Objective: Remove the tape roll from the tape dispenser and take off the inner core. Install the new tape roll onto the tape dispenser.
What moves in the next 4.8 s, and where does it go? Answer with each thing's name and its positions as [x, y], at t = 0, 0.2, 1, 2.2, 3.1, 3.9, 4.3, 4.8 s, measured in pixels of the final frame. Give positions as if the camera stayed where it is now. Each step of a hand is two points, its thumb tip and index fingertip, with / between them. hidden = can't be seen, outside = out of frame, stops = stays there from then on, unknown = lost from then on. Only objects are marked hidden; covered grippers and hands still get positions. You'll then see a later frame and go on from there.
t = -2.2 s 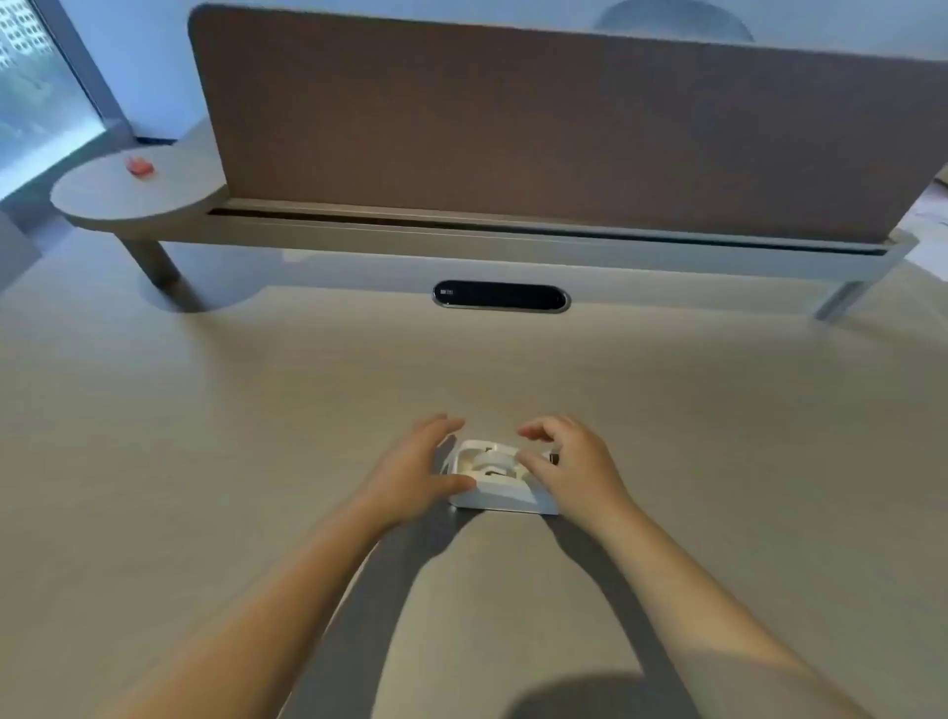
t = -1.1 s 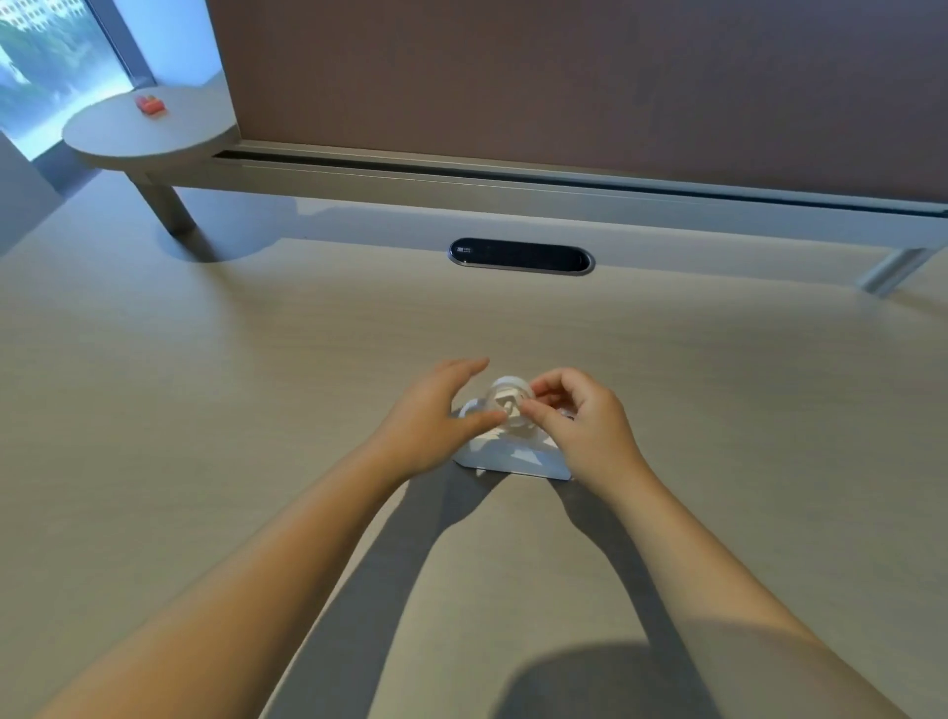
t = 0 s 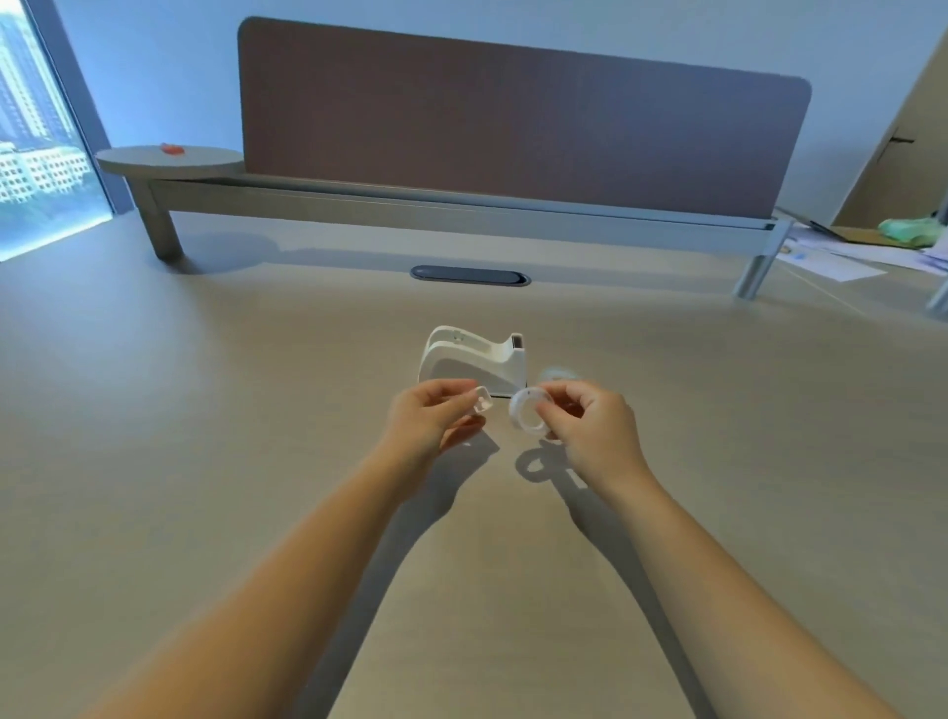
white empty tape roll: [530, 411] [526, 430] [522, 437] stops
translucent tape roll: [558, 377] [558, 377] [553, 374] [498, 398] [496, 398] [490, 390] stops
left hand: [480, 389]/[488, 389] [496, 384]/[500, 382] [488, 378]/[494, 377] [494, 386]/[507, 382] [492, 384]/[503, 379] [485, 374]/[497, 371] [485, 373]/[494, 385] [480, 370]/[493, 382]
right hand: [532, 392]/[526, 383] [527, 408]/[529, 409] [536, 375]/[548, 381] [492, 381]/[485, 349] [485, 393]/[492, 385] [492, 381]/[485, 372] stops

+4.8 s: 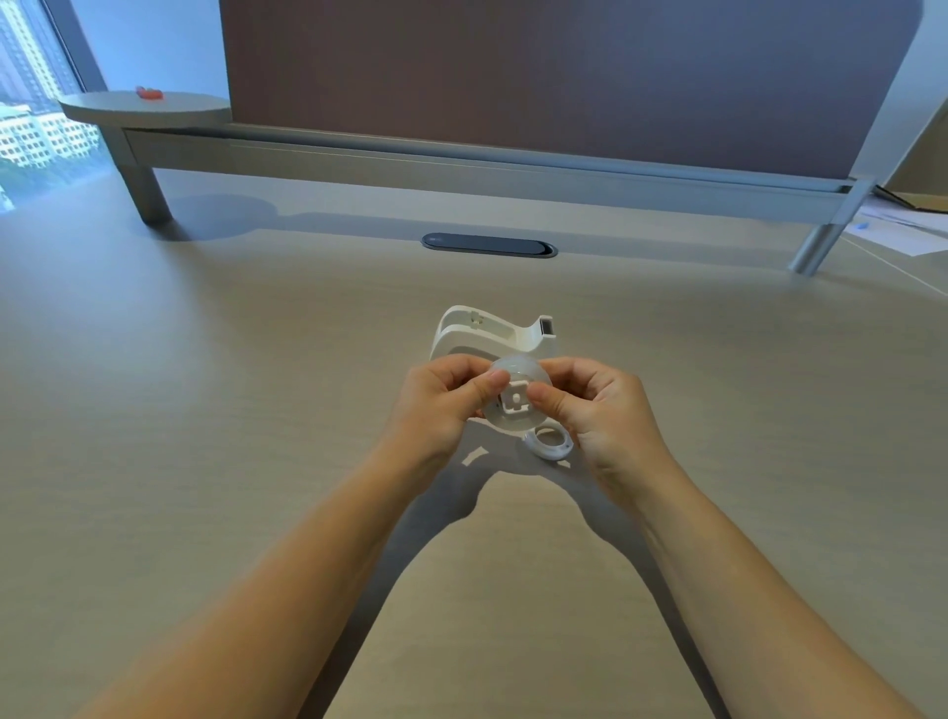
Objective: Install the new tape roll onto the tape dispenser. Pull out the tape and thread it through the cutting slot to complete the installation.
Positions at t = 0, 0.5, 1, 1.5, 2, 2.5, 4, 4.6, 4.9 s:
small white inner core: [515, 397] [501, 346] [479, 311] [478, 329] [480, 329] [480, 329] hidden hidden hidden
translucent tape roll: [517, 391] [504, 335] [482, 302] [480, 320] [485, 321] [480, 319] [474, 319] [478, 321] [482, 322]
left hand: [503, 363]/[519, 380] [482, 314]/[494, 302] [467, 292]/[474, 283] [463, 308]/[467, 305] [483, 301]/[477, 312] [473, 289]/[470, 299] [471, 326]/[474, 299] stops
right hand: [516, 382]/[516, 371] [505, 334]/[505, 318] [480, 300]/[484, 289] [483, 335]/[494, 301] [483, 334]/[487, 309] [484, 303]/[482, 298] [488, 283]/[492, 295] [475, 295]/[499, 306] [529, 296]/[519, 289]

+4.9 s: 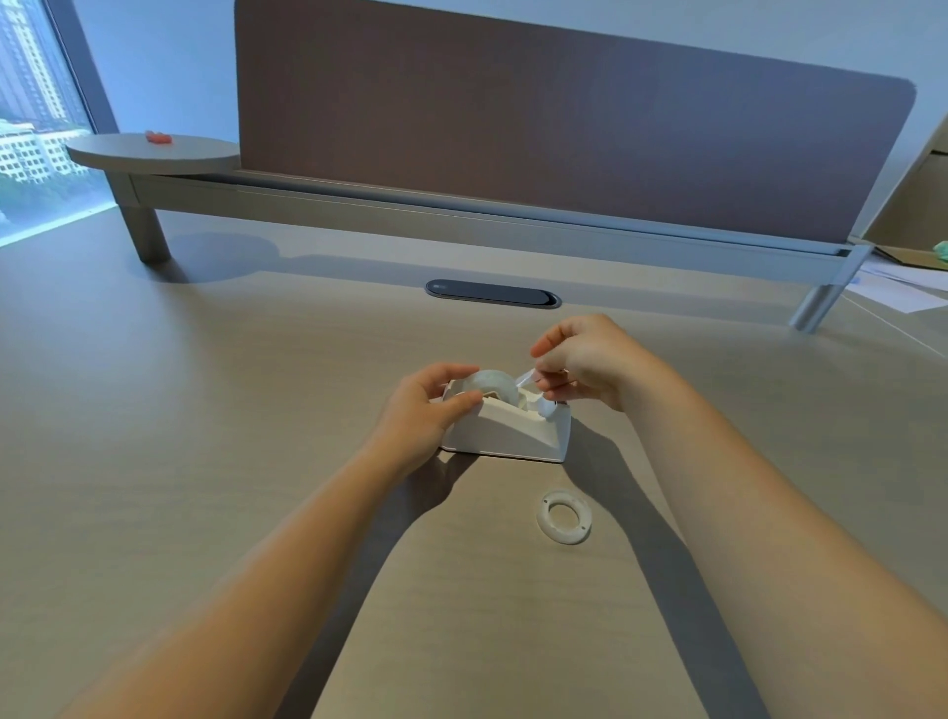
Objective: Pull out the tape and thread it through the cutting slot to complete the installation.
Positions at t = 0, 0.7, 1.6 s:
left hand: [485, 390]/[487, 366] [480, 392]/[486, 369] [476, 386]/[457, 350]
right hand: [541, 363]/[533, 358] [565, 402]/[579, 395] [579, 382]/[576, 372]

